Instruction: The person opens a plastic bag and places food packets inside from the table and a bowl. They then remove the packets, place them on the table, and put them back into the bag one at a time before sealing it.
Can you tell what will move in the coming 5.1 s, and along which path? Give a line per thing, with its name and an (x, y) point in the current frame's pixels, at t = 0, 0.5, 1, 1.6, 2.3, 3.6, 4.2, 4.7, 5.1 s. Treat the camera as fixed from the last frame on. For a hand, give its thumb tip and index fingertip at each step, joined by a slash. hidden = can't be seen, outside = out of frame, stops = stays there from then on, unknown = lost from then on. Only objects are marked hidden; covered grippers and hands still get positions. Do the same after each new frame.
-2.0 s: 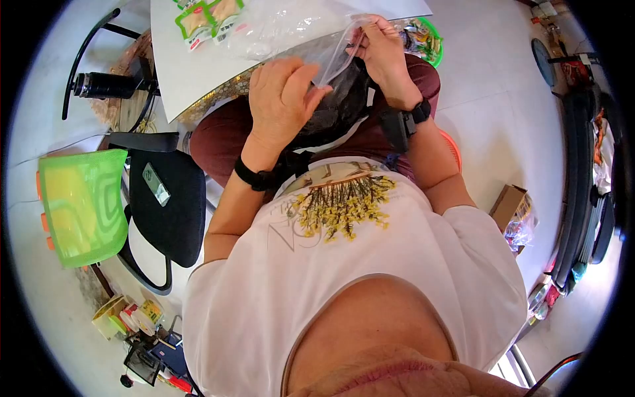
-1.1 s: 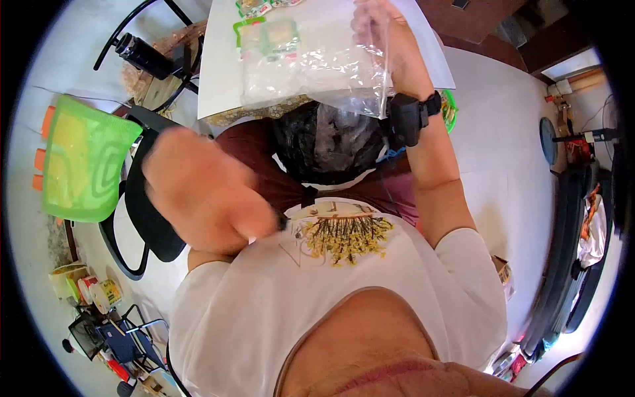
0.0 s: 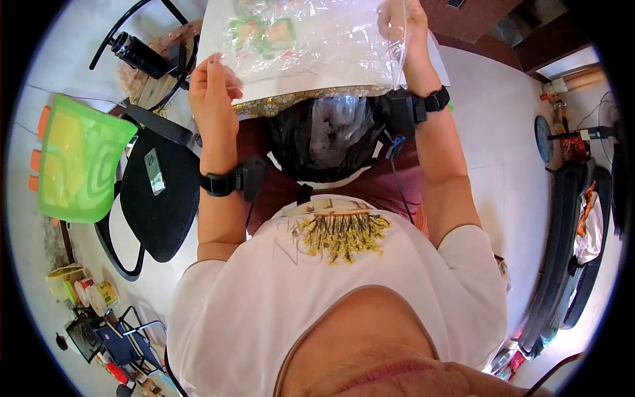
clear zip plastic bag: (316, 42) (324, 39) (316, 37) (309, 48) (300, 49) (345, 40) (360, 68) (413, 101) (522, 144)
left hand: (216, 61)/(219, 58) (210, 53)/(227, 43) (257, 54)/(259, 58) (266, 66)/(266, 71) (267, 72)/(268, 76) (253, 62)/(258, 61) (361, 18)/(396, 2) (444, 42)/(441, 40) (564, 92)/(557, 85)
right hand: outside (395, 4)/(384, 3) (398, 24)/(386, 22) (360, 40)/(360, 36) (335, 22)/(331, 24) (420, 45)/(419, 39) (413, 66)/(416, 55) (479, 102)/(473, 102) (565, 130)/(559, 131)

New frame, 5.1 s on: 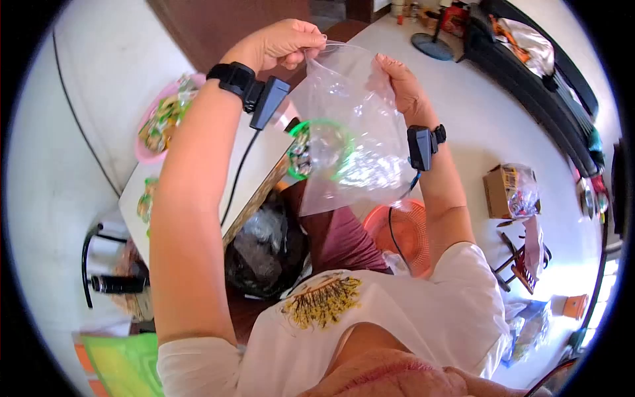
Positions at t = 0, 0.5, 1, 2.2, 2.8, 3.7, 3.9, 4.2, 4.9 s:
clear zip plastic bag: (355, 129) (487, 96) (530, 119) (180, 149) (201, 196) (189, 214) (191, 213) (195, 213) (186, 220)
flat green and white food packet: (162, 235) (162, 235) (162, 235) (162, 235) (162, 235) (162, 235) (165, 234) (153, 249) (200, 241)
left hand: (327, 42)/(319, 49) (436, 6)/(439, 6) unknown
right hand: (378, 56)/(376, 65) (510, 26)/(499, 28) unknown

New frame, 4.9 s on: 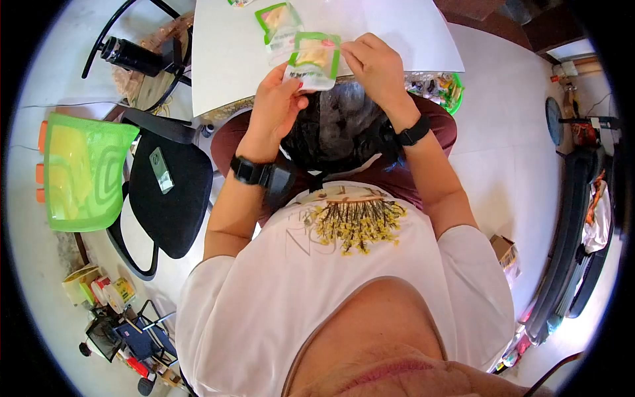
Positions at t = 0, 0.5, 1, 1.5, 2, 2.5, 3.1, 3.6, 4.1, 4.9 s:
clear zip plastic bag: (322, 28) (334, 24) (333, 19) (317, 25) (327, 25) (331, 22) (336, 24) (350, 30) (349, 31) (333, 30)
flat green and white food packet: (314, 61) (331, 15) (327, 7) (330, 11) stops
flat green and white food packet: (280, 26) (280, 26) (280, 26) (280, 26) (284, 17) (262, 87) (334, 44) (365, 21) stops
left hand: (301, 78)/(304, 60) (323, 21)/(324, 14) (327, 20)/(329, 16) (269, 44)/(264, 41) (277, 35)/(263, 35) (239, 100)/(241, 88) (316, 48)/(320, 36) (364, 42)/(367, 35) (335, 49)/(337, 37) (251, 8)/(235, 11)
right hand: (348, 53)/(346, 49) (352, 56)/(348, 50) (349, 60)/(347, 53) (349, 60)/(349, 55) (350, 58)/(350, 52) (355, 48)/(356, 44) (361, 52)/(361, 46) (357, 61)/(358, 57) (361, 59)/(363, 56) (353, 62)/(358, 63)

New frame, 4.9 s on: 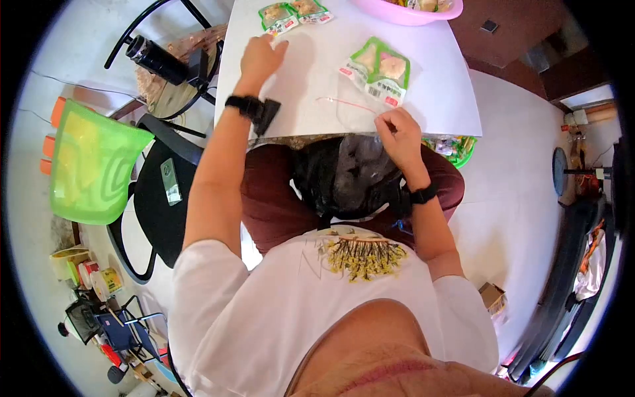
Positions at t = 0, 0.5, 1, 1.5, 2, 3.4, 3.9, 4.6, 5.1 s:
clear zip plastic bag: (365, 84) (365, 82) (370, 87) (372, 82) (379, 88) (375, 80) (376, 83) (375, 86) (381, 88)
crinkled green food packet: (278, 18) (273, 14) (253, 63) (321, 145) (377, 85) (391, 77) stops
crinkled green food packet: (311, 11) (311, 11) hidden hidden hidden (318, 10) (279, 64) (267, 81) (347, 143)
left hand: (285, 42)/(269, 40) (281, 23)/(256, 25) (244, 63)/(245, 66) (305, 157)/(310, 130) (376, 100)/(378, 80) (316, 18)/(315, 7) (273, 72)/(276, 52) (257, 89)/(254, 83) (328, 149)/(336, 135)
right hand: (379, 121)/(384, 122) (378, 121)/(383, 122) (379, 122)/(383, 122) (382, 120)/(385, 117) (393, 121)/(393, 115) stops

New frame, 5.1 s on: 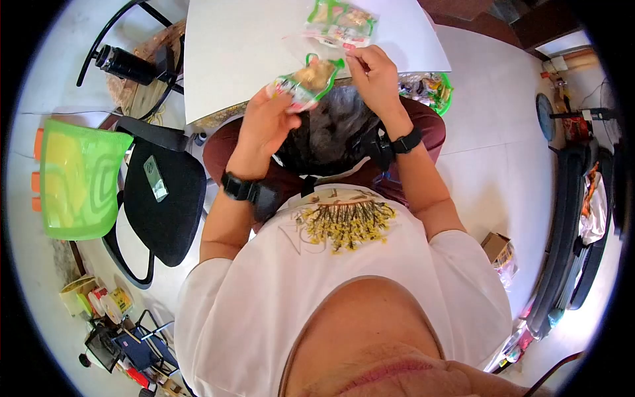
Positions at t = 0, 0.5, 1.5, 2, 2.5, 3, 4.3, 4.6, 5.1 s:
clear zip plastic bag: (332, 32) (329, 29) (324, 42) (323, 47) (324, 51) (325, 50) (435, 166) (427, 197) (416, 160)
crinkled green food packet: (307, 83) (334, 22) (326, 31) (326, 31) (326, 31) (326, 31) (406, 182) (406, 212) (399, 175)
left hand: (290, 95)/(296, 81) (330, 25)/(332, 22) (286, 80)/(287, 77) (277, 55)/(273, 50) (286, 82)/(294, 69) (276, 74)/(284, 65) (384, 92)/(388, 84) (407, 145)/(408, 141) (406, 99)/(405, 100)
right hand: (350, 59)/(351, 55) (346, 61)/(344, 55) (339, 78)/(342, 77) (342, 81)/(343, 80) (345, 98)/(343, 87) (340, 96)/(331, 87) (504, 168)/(509, 169) (482, 185)/(482, 184) (466, 125)/(466, 117)

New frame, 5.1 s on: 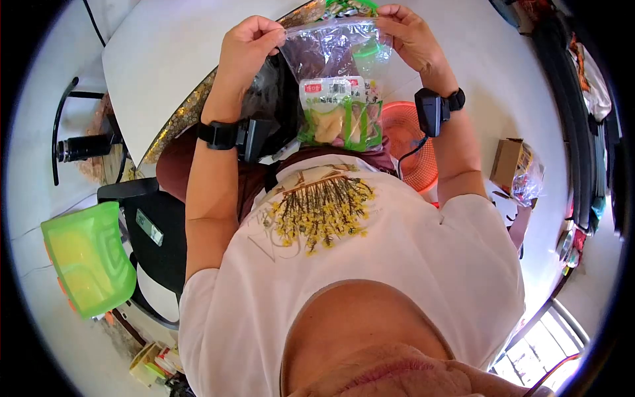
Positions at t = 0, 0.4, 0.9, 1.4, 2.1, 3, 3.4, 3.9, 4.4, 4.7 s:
left hand: (281, 31)/(282, 32) (278, 30)/(279, 31) (348, 23)/(342, 8) (313, 29)/(317, 25) (324, 20)/(319, 29) (327, 26)/(323, 30) (337, 27)/(332, 28) (305, 30)/(311, 27) (314, 31)/(317, 34) (324, 25)/(325, 27)
right hand: (377, 19)/(374, 13) (370, 22)/(362, 23) (370, 20)/(365, 19) (374, 20)/(368, 20) (372, 21)/(369, 21) (374, 23)/(373, 20) (352, 23)/(352, 18) (352, 36)/(352, 37) (359, 36)/(359, 36) (340, 33)/(342, 26)

